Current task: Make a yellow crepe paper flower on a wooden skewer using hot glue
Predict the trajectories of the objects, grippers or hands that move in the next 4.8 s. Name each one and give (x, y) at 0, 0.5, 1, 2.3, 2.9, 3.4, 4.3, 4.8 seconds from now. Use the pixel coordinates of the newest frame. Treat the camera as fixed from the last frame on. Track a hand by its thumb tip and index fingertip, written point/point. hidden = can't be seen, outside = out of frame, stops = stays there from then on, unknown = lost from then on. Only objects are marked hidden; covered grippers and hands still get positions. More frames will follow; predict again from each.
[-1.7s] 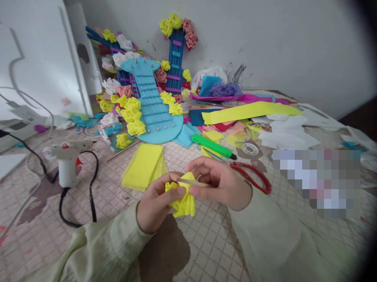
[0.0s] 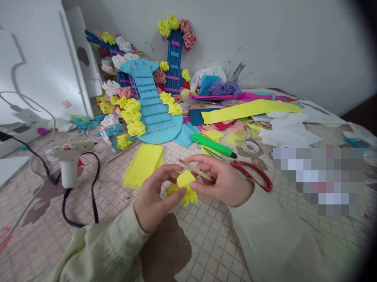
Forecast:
yellow crepe paper flower: (185, 188) (185, 187) (176, 186) (181, 191) (184, 193) (183, 189) (178, 184) (178, 182)
wooden skewer: (199, 172) (196, 169) (186, 177) (196, 177) (196, 176) (194, 178) (195, 179) (191, 175)
left hand: (186, 189)/(184, 171) (188, 189)/(187, 185) (181, 181)/(183, 179) (184, 185)/(187, 184) (184, 186)/(189, 179) (184, 183)/(187, 175) (184, 188)/(180, 165) (184, 186)/(173, 158)
right hand: (193, 187)/(184, 163) (192, 188)/(183, 167) (193, 176)/(186, 178) (187, 180)/(182, 171) (186, 179)/(183, 171) (190, 178)/(183, 171) (189, 181)/(185, 170) (192, 178)/(189, 168)

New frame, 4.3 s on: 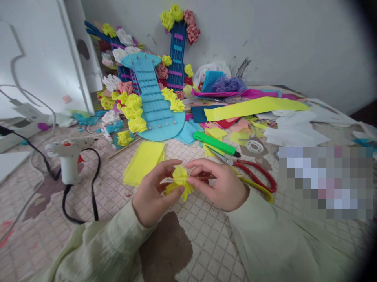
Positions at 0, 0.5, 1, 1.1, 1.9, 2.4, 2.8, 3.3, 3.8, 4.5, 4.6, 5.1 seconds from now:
yellow crepe paper flower: (180, 183) (180, 181) (176, 181) (176, 181) (180, 189) (180, 191) (182, 192) (182, 192) (180, 192) (179, 190) (179, 189) (179, 185)
wooden skewer: (197, 178) (193, 174) (189, 172) (189, 172) (190, 177) (188, 179) (190, 178) (190, 178) (190, 182) (188, 181) stops
left hand: (185, 187)/(181, 164) (186, 185)/(174, 156) (182, 183)/(177, 159) (182, 185)/(177, 160) (181, 180)/(181, 177) (183, 182)/(184, 178) (185, 186)/(184, 172) (183, 188)/(182, 169) (182, 184)/(182, 171) (182, 183)/(181, 170) (181, 182)/(181, 169) (184, 183)/(181, 166)
right hand: (191, 180)/(187, 169) (193, 177)/(191, 167) (192, 177)/(188, 172) (192, 175)/(188, 173) (190, 179)/(186, 178) (190, 180)/(186, 179) (191, 179)/(188, 179) (190, 180)/(188, 181) (190, 184)/(187, 178) stops

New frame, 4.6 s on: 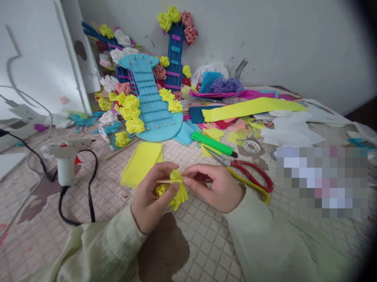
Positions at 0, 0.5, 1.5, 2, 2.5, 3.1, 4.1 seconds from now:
yellow crepe paper flower: (176, 190) (176, 186) (180, 174) (179, 176) (180, 176) (181, 171) (182, 172)
wooden skewer: (184, 182) (185, 180) (193, 168) (193, 169) stops
white hot glue gun: (67, 155) (67, 155) (67, 155) (84, 179) (122, 236) (158, 238) (159, 237)
left hand: (178, 183)/(178, 170) (181, 184)/(178, 167) outside unknown
right hand: (186, 182)/(182, 177) (187, 181)/(185, 177) (194, 169)/(190, 170) (194, 170)/(189, 171) (192, 171)/(188, 171) stops

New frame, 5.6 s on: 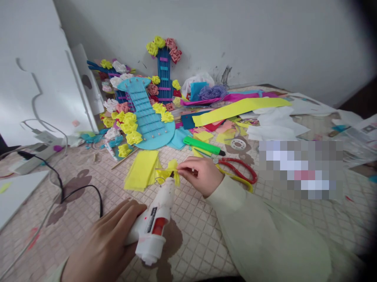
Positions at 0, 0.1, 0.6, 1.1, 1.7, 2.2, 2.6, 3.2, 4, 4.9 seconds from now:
yellow crepe paper flower: (170, 172) (170, 172) (171, 172) (170, 177) (169, 177) (168, 177) (166, 177) (168, 179) stops
white hot glue gun: (155, 221) (153, 221) (149, 220) (69, 169) (86, 168) stops
left hand: (140, 230)/(149, 218) (137, 231)/(147, 218) (138, 234)/(146, 214) (90, 170)/(85, 174) (85, 180)/(50, 176) (177, 176)/(170, 170) (173, 180)/(168, 173) (173, 183)/(169, 170) (171, 178)/(166, 166) (170, 182)/(171, 174)
right hand: (178, 172)/(175, 172) (178, 172)/(176, 172) (179, 171)/(177, 172) (181, 172)/(177, 173) (181, 171)/(177, 172) (179, 172)/(175, 172) (179, 174)/(174, 173) (179, 178)/(179, 180) (176, 178)/(174, 186) (178, 174)/(175, 172)

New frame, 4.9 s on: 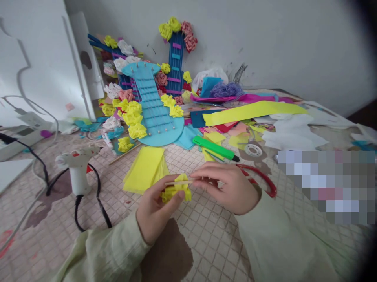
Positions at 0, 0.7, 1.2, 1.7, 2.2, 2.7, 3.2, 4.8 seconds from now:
yellow crepe paper flower: (179, 189) (180, 199) (185, 200) (184, 199) (184, 197) (181, 194) (179, 192) (186, 181)
wooden skewer: (190, 182) (186, 184) (191, 185) (189, 185) (190, 186) (191, 186) (192, 186) (200, 174)
left hand: (183, 191)/(183, 180) (183, 188)/(187, 185) (183, 193)/(189, 186) (183, 193)/(188, 187) (183, 190)/(188, 185) (184, 192)/(186, 183) (185, 191)/(183, 183) (44, 185)/(4, 173)
right hand: (195, 182)/(190, 179) (198, 186)/(180, 186) (190, 184)/(187, 180) (190, 185)/(187, 182) (190, 187)/(186, 181) (190, 188)/(188, 185) (191, 186)/(184, 187) (200, 174)/(196, 181)

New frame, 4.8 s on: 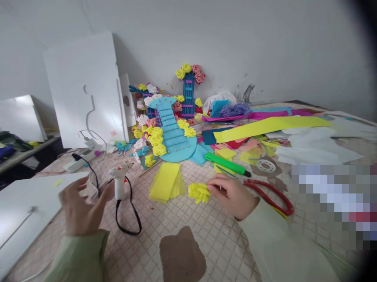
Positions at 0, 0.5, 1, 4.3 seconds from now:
white hot glue gun: (120, 176) (103, 172) (176, 235) (122, 175)
left hand: (105, 188)/(87, 179) (118, 180)/(108, 190) (171, 245)/(178, 224) (172, 217)/(168, 189)

